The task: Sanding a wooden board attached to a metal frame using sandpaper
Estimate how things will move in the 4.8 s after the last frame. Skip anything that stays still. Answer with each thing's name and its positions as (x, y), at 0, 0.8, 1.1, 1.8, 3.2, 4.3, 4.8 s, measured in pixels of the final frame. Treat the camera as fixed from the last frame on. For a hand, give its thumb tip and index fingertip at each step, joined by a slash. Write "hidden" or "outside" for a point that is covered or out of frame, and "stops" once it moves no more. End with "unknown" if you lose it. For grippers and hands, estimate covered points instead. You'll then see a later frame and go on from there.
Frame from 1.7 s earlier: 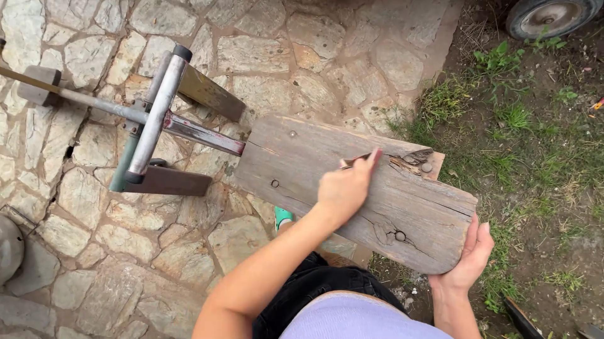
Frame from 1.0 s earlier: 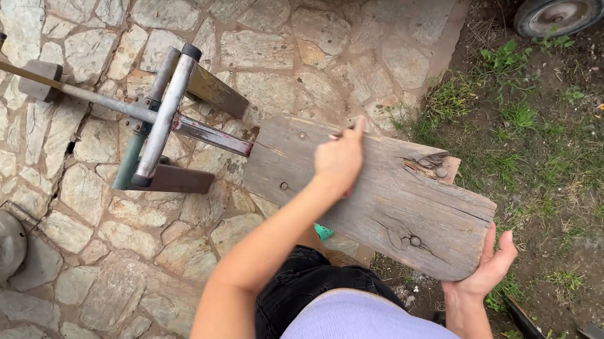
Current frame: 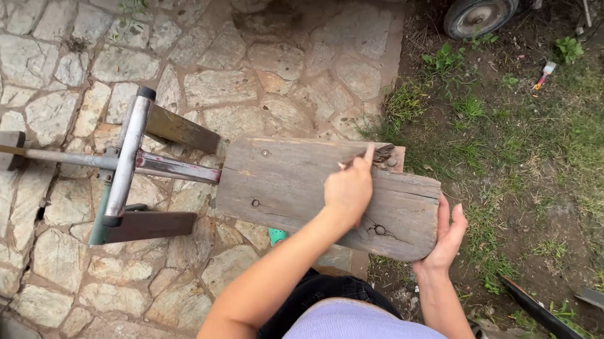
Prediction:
folded red sandpaper: (358, 174) (340, 154) (350, 159) (271, 154) (243, 163) (254, 175) (261, 148)
left hand: (357, 157)/(353, 152) (346, 152)/(341, 154) (343, 146)/(340, 150) (271, 148)/(271, 122) (242, 161)/(245, 136) (255, 164)/(256, 140) (257, 146)/(256, 140)
right hand: (459, 204)/(433, 185) (438, 194)/(428, 195) (441, 190)/(430, 192) (439, 184)/(431, 187) (442, 182)/(435, 182) (439, 179)/(434, 179) (435, 176)/(432, 180)

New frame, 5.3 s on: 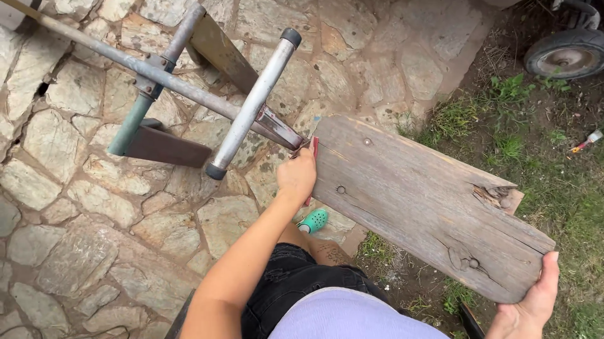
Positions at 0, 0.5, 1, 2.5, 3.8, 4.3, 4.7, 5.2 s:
folded red sandpaper: (311, 163) (355, 184) (342, 185) (346, 157) (370, 180) (379, 163) (418, 177) (474, 237)
left hand: (306, 159)/(303, 162) (351, 182)/(348, 171) (352, 183)/(352, 160) (362, 156)/(373, 132) (366, 169)/(379, 147) (381, 157)/(389, 147) (434, 183)/(425, 183) (479, 229)/(468, 231)
right hand: (554, 249)/(532, 240) (559, 252)/(536, 241) (558, 255)/(532, 239) (560, 258)/(535, 245) (557, 256)/(532, 241) (561, 251)/(538, 240) (569, 258)/(543, 247) (557, 257)/(534, 246)

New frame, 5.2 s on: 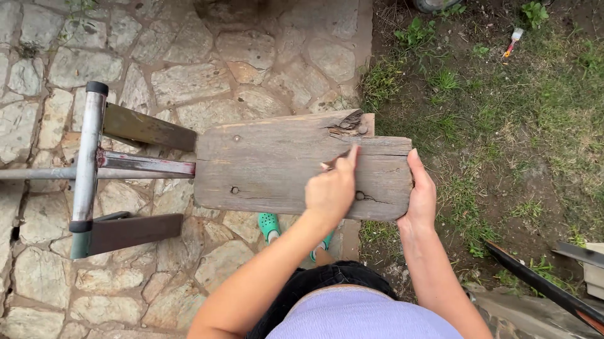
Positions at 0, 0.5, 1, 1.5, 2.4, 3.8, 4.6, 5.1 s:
folded red sandpaper: (344, 172) (383, 153) (394, 135) (359, 140) (357, 143) (317, 159) (274, 115) (289, 124)
left hand: (342, 163)/(338, 170) (389, 151)/(379, 162) (401, 134)/(390, 143) (367, 136)/(355, 146) (371, 140)/(359, 153) (300, 137)/(299, 140) (282, 115)/(279, 103) (288, 124)/(280, 121)
right hand: (413, 153)/(401, 154) (424, 157)/(399, 156) (421, 153)/(400, 151) (420, 156)/(407, 150) (423, 155)/(405, 150) (427, 156)/(414, 158) (428, 151)/(421, 151) (414, 157)/(406, 152)

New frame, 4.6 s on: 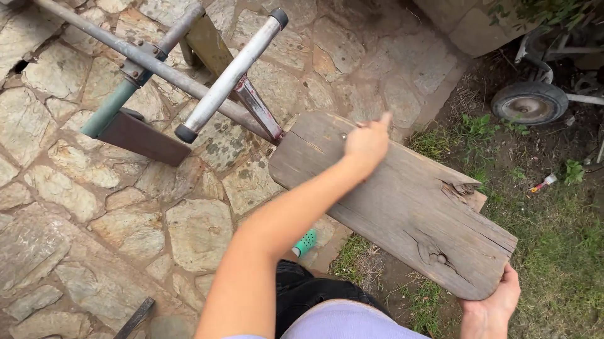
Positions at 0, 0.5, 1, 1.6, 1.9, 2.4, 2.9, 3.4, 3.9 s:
folded red sandpaper: (374, 135) (393, 154) (391, 163) (290, 158) (387, 212) (429, 232) (398, 199) (399, 183) (458, 182)
left hand: (383, 139)/(385, 127) (392, 154)/(384, 146) (388, 168)/(401, 143) (300, 151)/(302, 137) (380, 204)/(395, 181) (436, 217)/(429, 219) (412, 188)/(400, 194) (401, 160)/(384, 168) (449, 172)/(451, 159)
right hand: (506, 257)/(500, 253) (494, 255)/(486, 246) (497, 256)/(492, 246) (499, 253)/(492, 240) (493, 250)/(487, 239) (507, 250)/(481, 237) (509, 250)/(479, 236) (502, 248)/(479, 234) (507, 255)/(481, 235)

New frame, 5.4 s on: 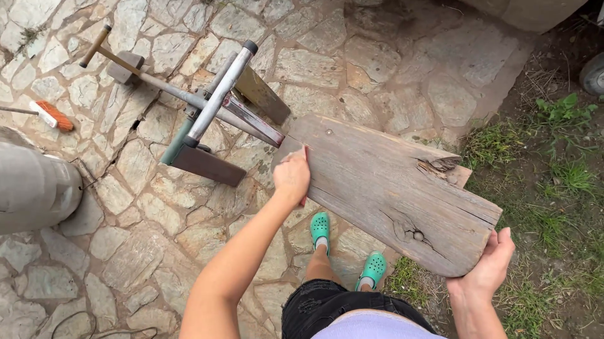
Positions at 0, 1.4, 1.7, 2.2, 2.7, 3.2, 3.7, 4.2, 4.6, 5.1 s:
folded red sandpaper: (303, 169) (311, 151) (305, 154) (362, 185) (360, 199) (427, 219) (473, 223) (428, 157) (409, 195) (269, 276)
left hand: (298, 163)/(302, 151) (306, 153)/(311, 145) (308, 150)/(312, 139) (344, 174)/(356, 154) (364, 199)/(353, 189) (428, 210)/(409, 205) (479, 213)/(453, 201) (437, 149)/(419, 154) (431, 167)/(414, 191) (267, 260)/(266, 262)
right hand: (508, 232)/(488, 228) (513, 234)/(488, 229) (510, 229)/(487, 224) (517, 229)/(496, 225) (509, 230)/(479, 215) (514, 233)/(481, 215) (515, 236)/(479, 210) (533, 240)/(490, 211) outside/(551, 276) (599, 312)/(544, 287)

